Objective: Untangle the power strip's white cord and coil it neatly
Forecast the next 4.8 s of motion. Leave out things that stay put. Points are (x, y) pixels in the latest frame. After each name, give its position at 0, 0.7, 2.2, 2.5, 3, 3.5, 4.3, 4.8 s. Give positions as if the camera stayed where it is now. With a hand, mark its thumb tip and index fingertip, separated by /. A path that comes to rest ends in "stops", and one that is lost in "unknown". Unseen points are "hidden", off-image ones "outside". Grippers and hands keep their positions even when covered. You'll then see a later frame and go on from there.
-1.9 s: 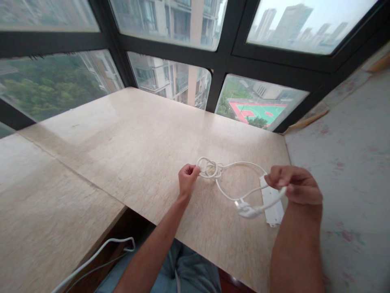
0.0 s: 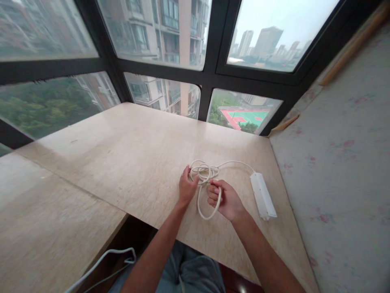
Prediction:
white power strip with cord: (210, 173) (198, 175) (199, 176) (191, 156) (181, 145) (181, 146) (178, 156) (198, 165)
left hand: (197, 175)/(190, 166) (187, 165)/(183, 162) (185, 173)/(187, 170) (164, 157)/(169, 156) (124, 136)/(134, 134) (121, 139)/(129, 136) (159, 132)/(166, 132) (179, 153)/(184, 154)
right hand: (212, 183)/(215, 185) (235, 201)/(238, 194) (214, 175)/(211, 176) (225, 165)/(223, 167) (272, 160)/(273, 160) (284, 161)/(283, 162) (219, 163)/(220, 157) (206, 169)/(206, 170)

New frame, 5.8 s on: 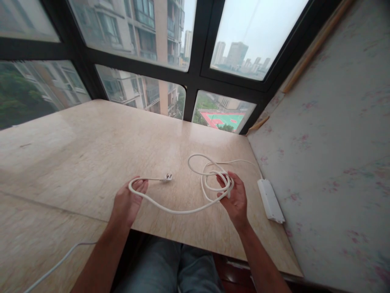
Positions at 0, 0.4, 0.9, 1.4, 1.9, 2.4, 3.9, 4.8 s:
white power strip with cord: (216, 179) (219, 179) (225, 172) (225, 171) (217, 179) (215, 181) (205, 191) (194, 192)
left hand: (139, 180)/(139, 177) (158, 157)/(159, 158) (181, 151)/(182, 152) (213, 195)/(209, 186) (200, 186)/(202, 185) (185, 173)/(188, 173) (178, 202)/(180, 204) (174, 202)/(177, 195)
right hand: (220, 192)/(230, 175) (235, 191)/(233, 175) (237, 183)/(241, 173) (234, 182)/(243, 177) (233, 187)/(235, 178) (244, 189)/(243, 181) (282, 182)/(285, 181) (222, 200)/(220, 198)

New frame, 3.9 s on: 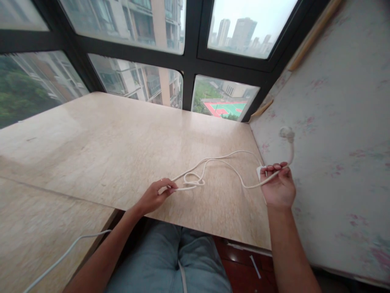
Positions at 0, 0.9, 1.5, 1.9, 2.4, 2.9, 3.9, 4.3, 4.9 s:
white power strip with cord: (200, 178) (190, 179) (191, 178) (192, 178) (197, 171) (198, 169) (203, 169) (199, 170) (199, 174)
left hand: (174, 189)/(176, 190) (171, 189)/(174, 182) (187, 190)/(183, 177) (184, 175)/(182, 168) (180, 164)/(179, 161) (175, 169)/(173, 168) (194, 182)/(194, 185) (174, 190)/(178, 191) (198, 187)/(194, 185)
right hand: (279, 167)/(283, 166) (217, 187)/(216, 185) (203, 194)/(200, 187) (193, 184)/(194, 184) (204, 172)/(203, 175) (204, 170)/(202, 171) (211, 167)/(209, 169) (211, 167)/(209, 169) (204, 176)/(202, 175)

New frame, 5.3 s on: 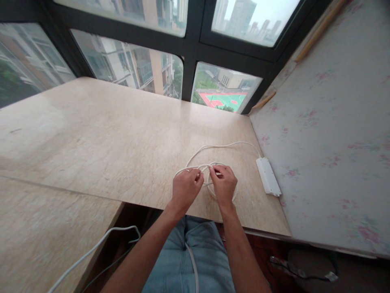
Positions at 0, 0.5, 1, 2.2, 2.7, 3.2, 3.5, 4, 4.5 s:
white power strip with cord: (204, 167) (199, 170) (195, 171) (195, 172) (193, 171) (196, 173) (197, 165) (197, 171) (197, 171)
left hand: (200, 174)/(200, 177) (168, 196)/(164, 196) (171, 207)/(169, 209) (152, 189)/(152, 189) (124, 203)/(112, 197) (199, 186)/(189, 173) (204, 185)/(198, 181) (210, 183)/(197, 186) (211, 181)/(202, 185)

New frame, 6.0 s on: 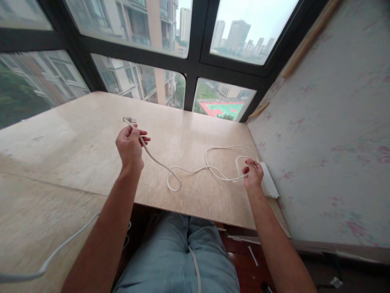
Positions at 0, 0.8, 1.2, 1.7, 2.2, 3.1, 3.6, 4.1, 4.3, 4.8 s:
left hand: (139, 129)/(140, 126) (157, 146)/(163, 142) (156, 151)/(162, 149) (159, 151)/(161, 152) (191, 179)/(190, 165) (181, 172)/(183, 162) (175, 174)/(181, 167) (174, 174)/(176, 172) (175, 173)/(177, 172) (173, 174)/(172, 168)
right hand: (247, 158)/(249, 162) (246, 171)/(251, 178) (249, 173)/(246, 171) (243, 176)/(242, 167) (242, 181)/(237, 168) (267, 193)/(267, 198) (260, 193)/(258, 187) (243, 184)/(238, 173) (240, 178)/(234, 171) (249, 180)/(247, 171)

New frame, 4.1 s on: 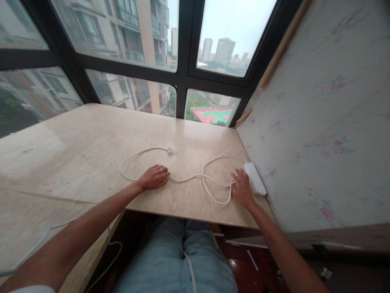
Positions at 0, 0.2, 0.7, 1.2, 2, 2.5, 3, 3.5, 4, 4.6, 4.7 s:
white power strip with cord: (202, 175) (202, 174) (202, 175) (197, 176) (195, 166) (173, 159) (185, 165) (191, 161) (204, 158) (203, 171) (205, 173)
left hand: (167, 178)/(170, 177) (168, 178)/(170, 177) (166, 179)/(165, 173) (153, 168)/(153, 167) (148, 163)/(147, 162) (130, 151)/(129, 152) (148, 145)/(146, 140) (205, 166)/(206, 172) (212, 172)/(213, 166) (208, 169)/(208, 171) (210, 170)/(209, 175)
right hand: (234, 184)/(229, 174) (231, 179)/(225, 172) (238, 180)/(236, 171) (250, 183)/(252, 175) (280, 150)/(289, 146) (279, 155)/(285, 151) (256, 171)/(267, 154) (263, 183)/(255, 177) (259, 183)/(249, 178) (248, 178)/(241, 175) (247, 177)/(241, 175)

